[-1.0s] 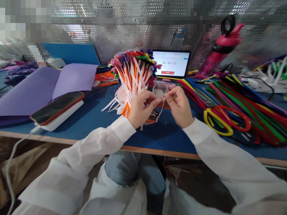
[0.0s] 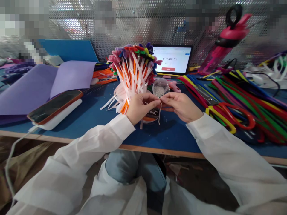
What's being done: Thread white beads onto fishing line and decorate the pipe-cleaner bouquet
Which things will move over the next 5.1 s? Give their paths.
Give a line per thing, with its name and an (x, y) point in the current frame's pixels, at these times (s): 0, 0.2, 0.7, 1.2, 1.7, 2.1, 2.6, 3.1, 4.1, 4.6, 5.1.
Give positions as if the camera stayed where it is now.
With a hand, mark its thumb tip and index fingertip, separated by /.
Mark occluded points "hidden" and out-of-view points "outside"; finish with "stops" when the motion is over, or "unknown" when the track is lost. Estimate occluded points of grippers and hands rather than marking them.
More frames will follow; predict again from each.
fishing line strung with white beads: (160, 113) (160, 114) (163, 113) (164, 115) (165, 113) (164, 112) (163, 111) (162, 104) (164, 108) (166, 106) (167, 102)
right hand: (158, 98)/(162, 101) (158, 99)/(162, 100) (158, 99)/(163, 99) (160, 98)/(162, 100) (159, 97)/(160, 99) (160, 97)/(163, 99) (159, 97)/(163, 101) (159, 96)/(164, 100) (183, 64)/(188, 72) (190, 74)/(189, 75) (178, 74)/(175, 68)

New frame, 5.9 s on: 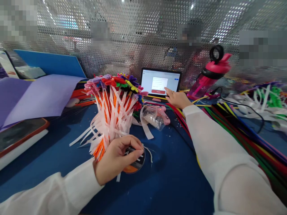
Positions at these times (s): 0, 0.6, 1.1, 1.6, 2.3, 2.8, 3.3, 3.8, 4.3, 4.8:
fishing line strung with white beads: (149, 152) (151, 148) (152, 148) (151, 149) (151, 149) (150, 149) (149, 156) (146, 165) (145, 165) (156, 158)
left hand: (143, 151)/(139, 153) (144, 149)/(141, 151) (144, 148)/(141, 151) (144, 149)/(140, 152) (143, 149)/(140, 152) (144, 149)/(139, 152) (143, 149)/(139, 149) (141, 150)/(138, 146) (142, 148)/(139, 143) (160, 171)/(156, 165)
right hand: (167, 97)/(166, 88) (165, 92)/(165, 84) (164, 92)/(165, 84) (163, 93)/(166, 80) (166, 93)/(166, 91) (168, 92)/(167, 89) unknown

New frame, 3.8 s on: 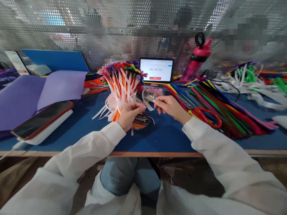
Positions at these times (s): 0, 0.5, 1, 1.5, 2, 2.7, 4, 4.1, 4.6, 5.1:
fishing line strung with white beads: (151, 118) (151, 118) (157, 111) (154, 106) (144, 110) (146, 106) (144, 108) stops
left hand: (147, 107)/(145, 108) (148, 102)/(146, 103) (160, 115)/(158, 115) (153, 112)/(152, 112) (146, 102)/(145, 104) (146, 103)/(144, 105) (146, 103)/(142, 106) (145, 103)/(142, 106) stops
right hand: (152, 101)/(155, 109) (148, 104)/(148, 108) (151, 101)/(151, 105) (152, 100)/(152, 103) (144, 108)/(146, 111) (142, 108)/(144, 112) (146, 110)/(145, 111) stops

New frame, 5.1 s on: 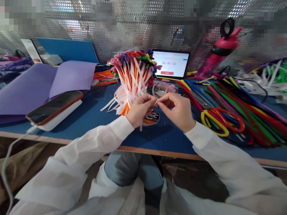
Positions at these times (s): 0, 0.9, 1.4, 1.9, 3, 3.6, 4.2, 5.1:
left hand: (156, 99)/(155, 101) (158, 99)/(154, 102) (157, 97)/(154, 102) (159, 99)/(156, 103) (160, 102)/(158, 104) (161, 104)/(156, 106) (160, 99)/(159, 103) (160, 104)/(158, 105)
right hand: (158, 102)/(158, 104) (156, 101)/(161, 101) (157, 100)/(161, 102) (158, 99)/(161, 100) (157, 99)/(155, 98) (157, 100)/(157, 102) (161, 97)/(162, 101) (162, 95)/(165, 100)

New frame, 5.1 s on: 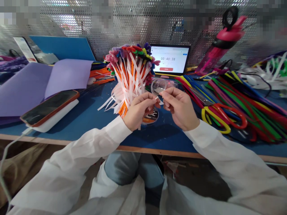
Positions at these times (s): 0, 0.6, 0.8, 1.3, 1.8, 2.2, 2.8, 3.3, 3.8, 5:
left hand: (158, 101)/(156, 102) (157, 101)/(156, 102) (158, 100)/(157, 101) (157, 99)/(157, 101) (158, 99)/(158, 101) (156, 99)/(157, 101) (157, 97)/(156, 99) (155, 95)/(155, 99) (155, 94)/(155, 98) (156, 96)/(158, 101)

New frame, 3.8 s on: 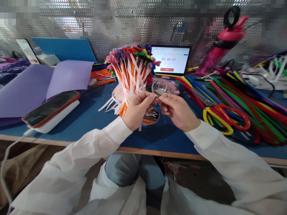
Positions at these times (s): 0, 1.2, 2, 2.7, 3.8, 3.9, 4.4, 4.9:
right hand: (158, 97)/(161, 102) (157, 96)/(160, 102) (156, 100)/(161, 101) (155, 105)/(162, 96) (185, 78)/(167, 86) (187, 77)/(168, 88) (162, 97)/(157, 94) (163, 100)/(163, 104)

